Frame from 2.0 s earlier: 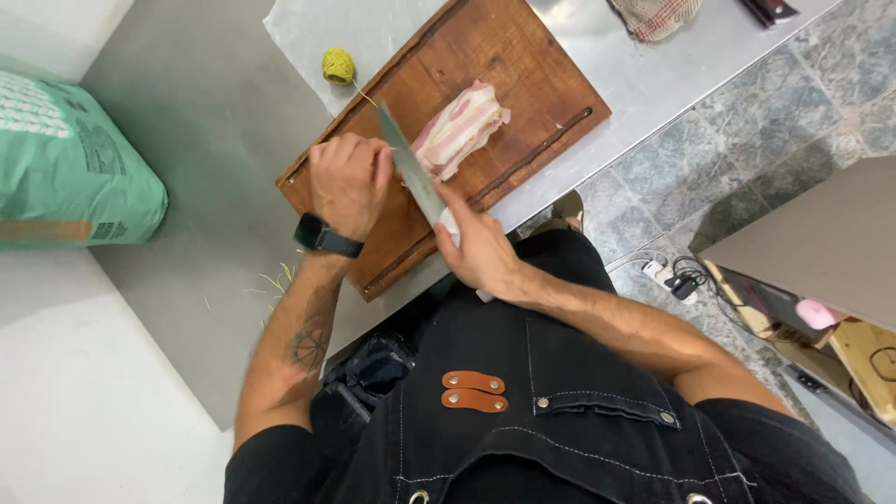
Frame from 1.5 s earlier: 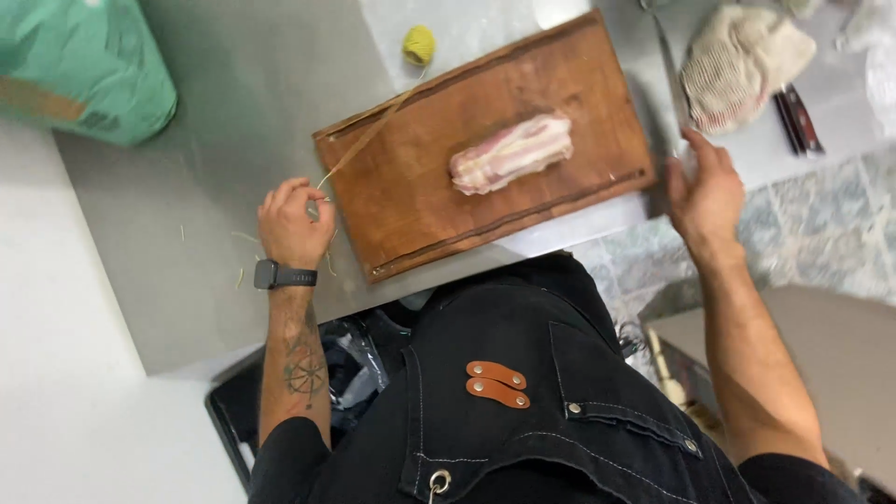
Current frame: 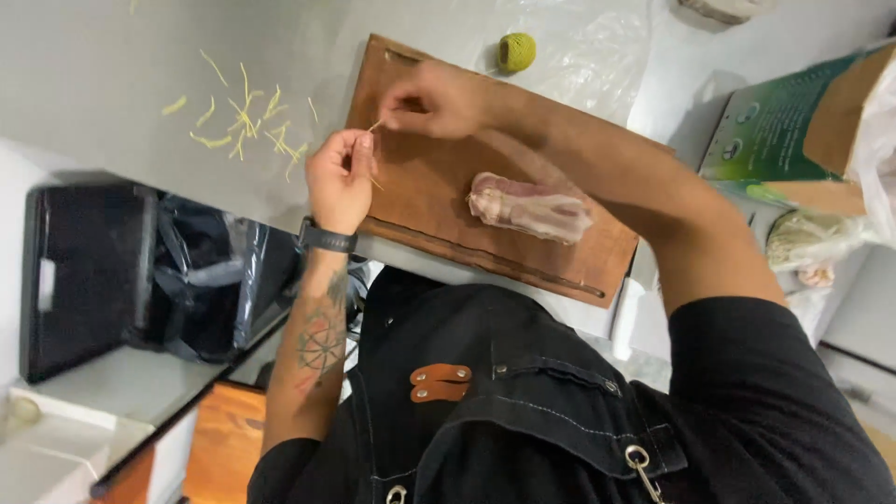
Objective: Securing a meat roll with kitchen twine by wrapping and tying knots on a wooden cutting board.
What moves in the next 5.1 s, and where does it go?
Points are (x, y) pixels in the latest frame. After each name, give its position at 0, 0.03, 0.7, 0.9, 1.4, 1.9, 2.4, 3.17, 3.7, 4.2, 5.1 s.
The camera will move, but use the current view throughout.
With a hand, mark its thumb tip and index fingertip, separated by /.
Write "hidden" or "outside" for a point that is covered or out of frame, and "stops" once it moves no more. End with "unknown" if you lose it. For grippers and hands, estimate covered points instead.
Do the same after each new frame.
long strand of yellow twine: (375, 127) (385, 132) (493, 202) (501, 207) (517, 200) (525, 179) (532, 174) (557, 159) (552, 166) (549, 173) (537, 177)
left hand: (369, 142)/(376, 150) (375, 148)/(382, 157) (484, 238)/(492, 253) (499, 243)/(505, 265) (510, 244)/(508, 272) (501, 258)/(497, 261) (512, 227)/(541, 200) (528, 161)/(522, 170) (545, 172)/(559, 151) (543, 184)/(562, 163) (549, 158)/(566, 149)
right hand: (386, 131)/(385, 131) (397, 134)/(393, 137) (506, 174)/(509, 150) (514, 175)/(516, 153) (528, 164)/(520, 142) (509, 265)/(500, 250) (504, 259)/(502, 255) (513, 263)/(512, 260) (513, 276)/(512, 273) (539, 241)/(534, 233) (515, 257)/(511, 255)

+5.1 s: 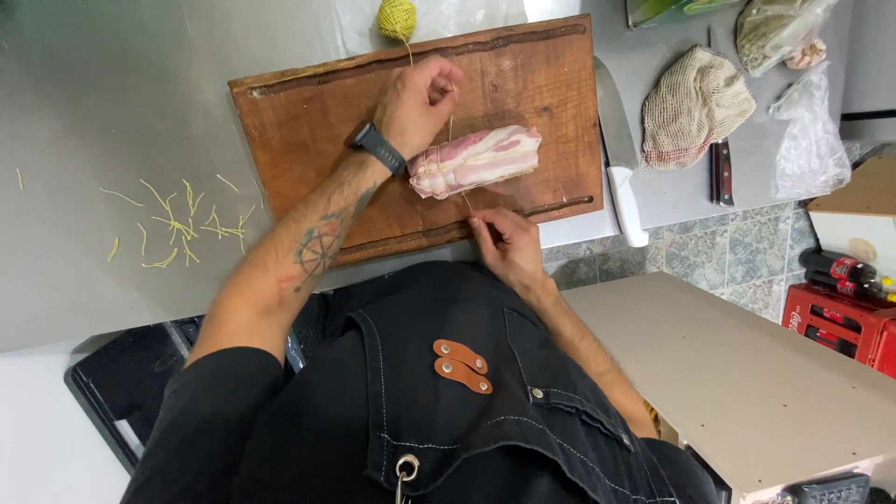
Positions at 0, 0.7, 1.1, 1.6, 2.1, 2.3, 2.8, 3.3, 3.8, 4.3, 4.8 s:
long strand of yellow twine: (451, 129) (459, 120) (450, 122) (442, 106) (455, 129) (446, 129) (450, 122) (441, 129) (429, 135) (457, 135) (451, 138)
left hand: (454, 102)/(464, 83) (450, 192)/(464, 129) (448, 198)/(453, 124) (428, 118)/(440, 117) (464, 124)/(467, 79) (450, 140)/(454, 103) (457, 148)/(465, 134) (441, 150)/(451, 137) (436, 171)/(436, 156) (447, 157)/(456, 130) (446, 150)/(451, 133)
right hand: (473, 218)/(468, 218) (475, 222)/(470, 216) (450, 172)/(443, 172) (455, 176)/(455, 179) (463, 165)/(459, 164) (458, 157)/(458, 154) (450, 152)/(448, 152) (448, 154)/(447, 159) (448, 159)/(442, 157) (453, 163)/(445, 157) (459, 150)/(453, 141)

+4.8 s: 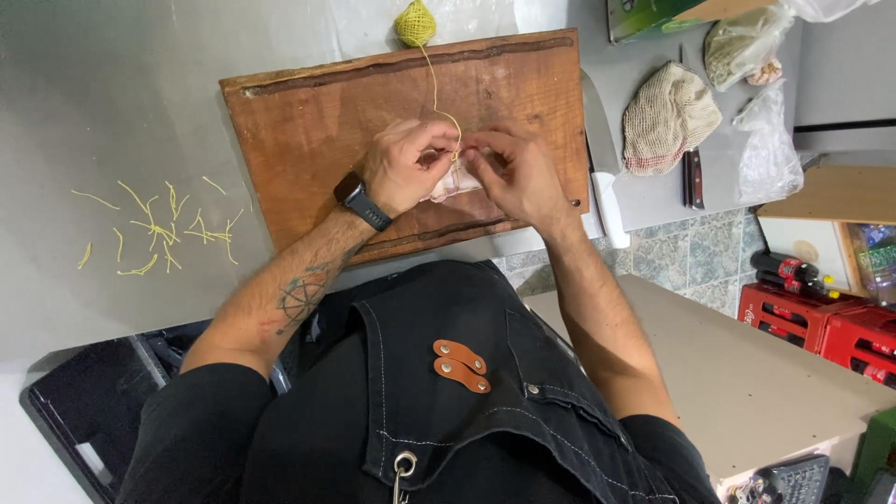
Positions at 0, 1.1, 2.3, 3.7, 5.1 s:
long strand of yellow twine: (458, 140) (442, 162) (446, 157) (440, 156) (449, 160)
left hand: (450, 152)/(457, 136) (459, 193)/(443, 186) (459, 193)/(459, 195) (445, 177)/(442, 173) (456, 177)/(456, 188)
right hand: (467, 152)/(461, 143) (466, 139)/(470, 143) (452, 141)/(456, 141) (454, 180)/(456, 177) (447, 170)/(450, 171)

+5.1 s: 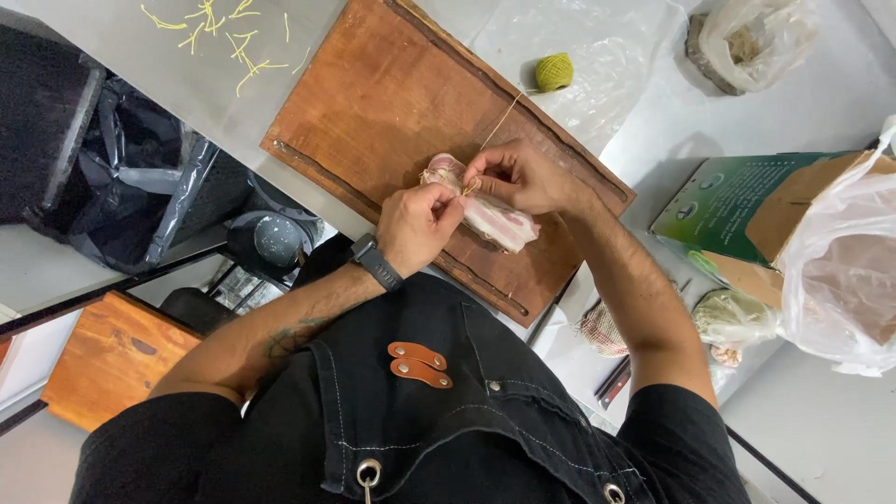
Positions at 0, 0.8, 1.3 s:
left hand: (462, 201)/(454, 209) (463, 194)/(464, 186) (454, 170)/(450, 178)

